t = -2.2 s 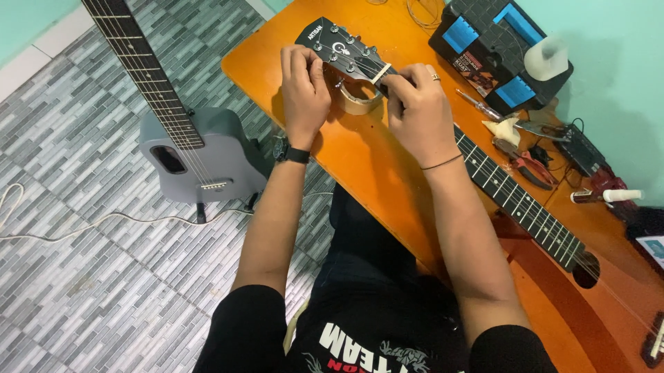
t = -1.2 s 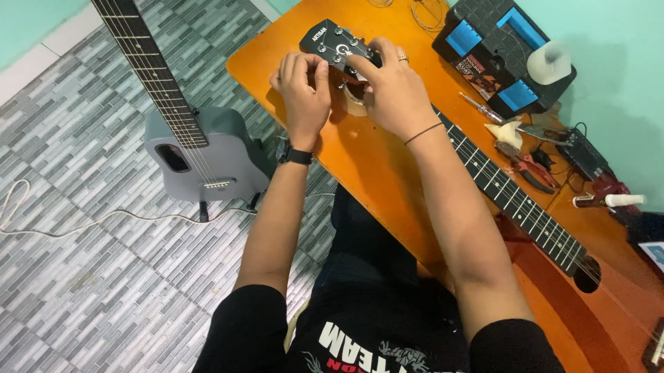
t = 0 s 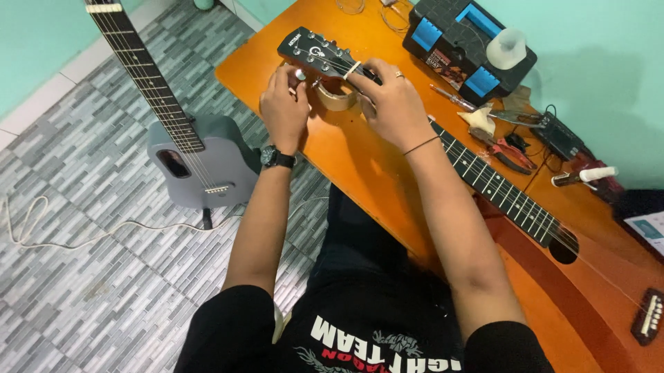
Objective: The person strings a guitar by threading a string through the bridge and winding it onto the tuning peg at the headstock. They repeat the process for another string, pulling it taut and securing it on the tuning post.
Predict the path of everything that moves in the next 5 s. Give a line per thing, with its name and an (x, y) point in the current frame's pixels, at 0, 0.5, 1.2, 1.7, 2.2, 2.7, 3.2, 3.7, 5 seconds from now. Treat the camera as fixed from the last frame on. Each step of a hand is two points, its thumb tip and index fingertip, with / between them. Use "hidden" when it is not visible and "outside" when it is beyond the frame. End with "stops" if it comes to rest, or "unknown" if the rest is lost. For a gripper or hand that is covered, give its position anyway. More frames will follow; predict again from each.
left hand: (301, 80)/(296, 71) (296, 70)/(298, 91) (304, 74)/(294, 79) (304, 79)/(298, 79) (314, 65)/(304, 57) (307, 61)/(309, 64) (304, 61)/(304, 64) (303, 59)/(305, 62) (288, 72)/(290, 72)
right hand: (365, 96)/(351, 76) (369, 104)/(354, 74) (376, 109)/(360, 82) (375, 111)/(359, 80) (375, 110)/(359, 79) (375, 103)/(364, 80) (384, 87)/(373, 85) (341, 89)/(342, 66) (323, 80)/(319, 63)

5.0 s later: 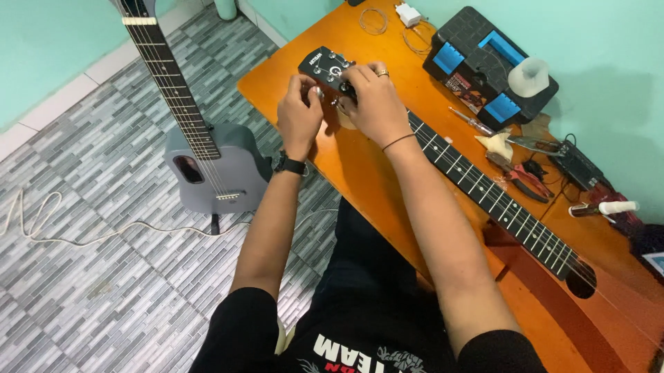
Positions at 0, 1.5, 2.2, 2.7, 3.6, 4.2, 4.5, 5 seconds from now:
left hand: (311, 89)/(314, 89) (317, 86)/(322, 105) (328, 97)/(319, 94) (328, 95)/(319, 95) (326, 95)/(318, 86) (324, 98)/(319, 88) (326, 95)/(318, 85) (323, 95)/(318, 92)

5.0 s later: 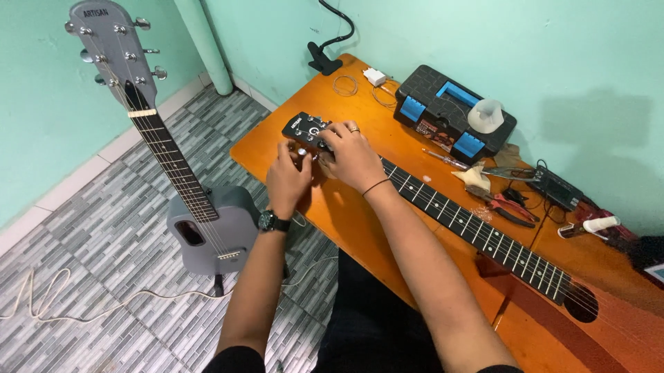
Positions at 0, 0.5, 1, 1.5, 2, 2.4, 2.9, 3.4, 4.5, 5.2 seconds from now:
left hand: (305, 153)/(301, 151) (306, 154)/(300, 151) (306, 152)/(300, 152) (305, 153)/(301, 152) (306, 154)/(299, 149) (305, 148)/(301, 154) (302, 147)/(303, 161) (307, 152)/(303, 153) (303, 146)/(308, 164) (307, 148)/(301, 159)
right hand: (323, 155)/(321, 139) (324, 154)/(321, 141) (322, 156)/(318, 143) (321, 157)/(318, 142) (322, 158)/(318, 140) (340, 148)/(325, 139) (363, 160)/(352, 153) (367, 167)/(364, 168) stops

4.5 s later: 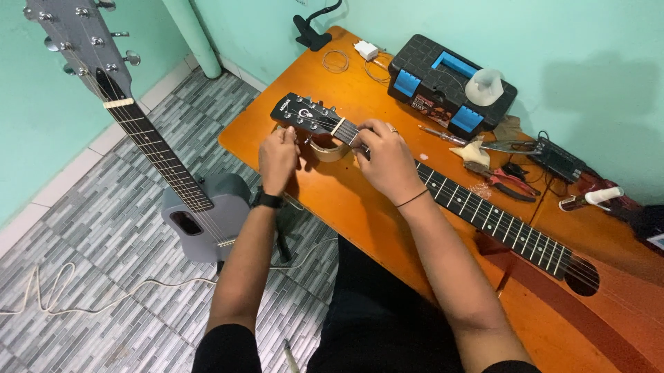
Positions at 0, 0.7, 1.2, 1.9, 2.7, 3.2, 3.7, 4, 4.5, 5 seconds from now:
coiled guitar string: (378, 69) (378, 69) (378, 69) (344, 71) (482, 189) (581, 298) (596, 312) (591, 319) (579, 313) (594, 325)
left hand: (292, 130)/(299, 148) (297, 132)/(291, 143) (293, 132)/(290, 132) (287, 131)/(287, 132) (469, 190)/(481, 176) (592, 282)/(602, 289) (611, 290)/(614, 298) (610, 301)/(614, 312) (595, 310)/(596, 309) (605, 308)/(612, 313)
right hand: (358, 151)/(357, 147) (357, 150)/(359, 147) (355, 103)/(356, 104) (349, 74)/(351, 79) (518, 209)/(507, 200) (615, 307)/(608, 290) (626, 332)/(620, 326) (612, 321)/(617, 327) (607, 319)/(615, 325) (624, 324)/(621, 311)

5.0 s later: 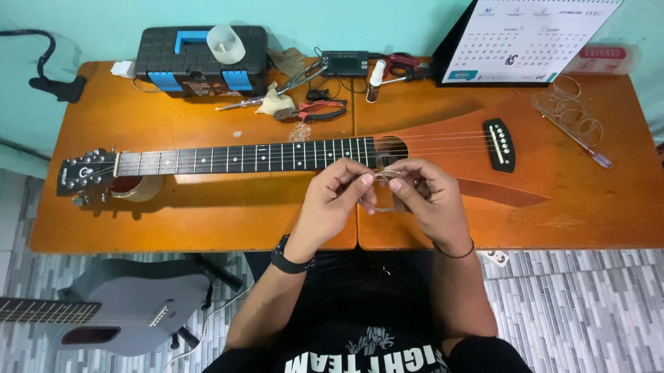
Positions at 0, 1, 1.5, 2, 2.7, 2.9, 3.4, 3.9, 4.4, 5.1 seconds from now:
coiled guitar string: (384, 191) (365, 191) (351, 180) (352, 185) (349, 190) (349, 186) (349, 177) (346, 170) (348, 165) (358, 183)
left hand: (368, 178)/(376, 177) (344, 175)/(349, 168) (329, 168)/(331, 160) (335, 175)/(346, 171) (334, 172)/(342, 180) (332, 171)/(339, 177) (334, 175)/(340, 180) (325, 165)/(331, 168) (327, 159)/(333, 160) (344, 171)/(344, 176)
right hand: (393, 178)/(388, 169) (376, 187)/(380, 177) (382, 187)/(381, 166) (375, 178)/(376, 170) (376, 179)/(374, 174) (373, 185)/(372, 178) (368, 182)/(370, 182) (367, 183)/(366, 190) (392, 172)/(389, 174) (369, 184)/(371, 165)

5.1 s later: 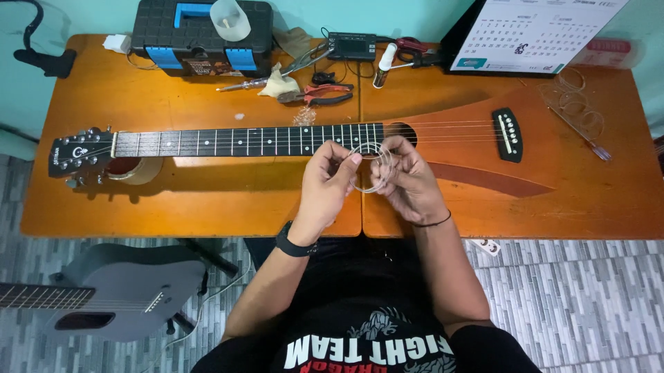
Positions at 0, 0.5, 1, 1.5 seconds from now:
left hand: (356, 156)/(355, 161) (350, 159)/(349, 164) (354, 162)/(352, 169) (342, 169)/(341, 165)
right hand: (380, 170)/(382, 151) (383, 181)/(383, 175) (372, 183)/(372, 181) (355, 192)/(360, 187)

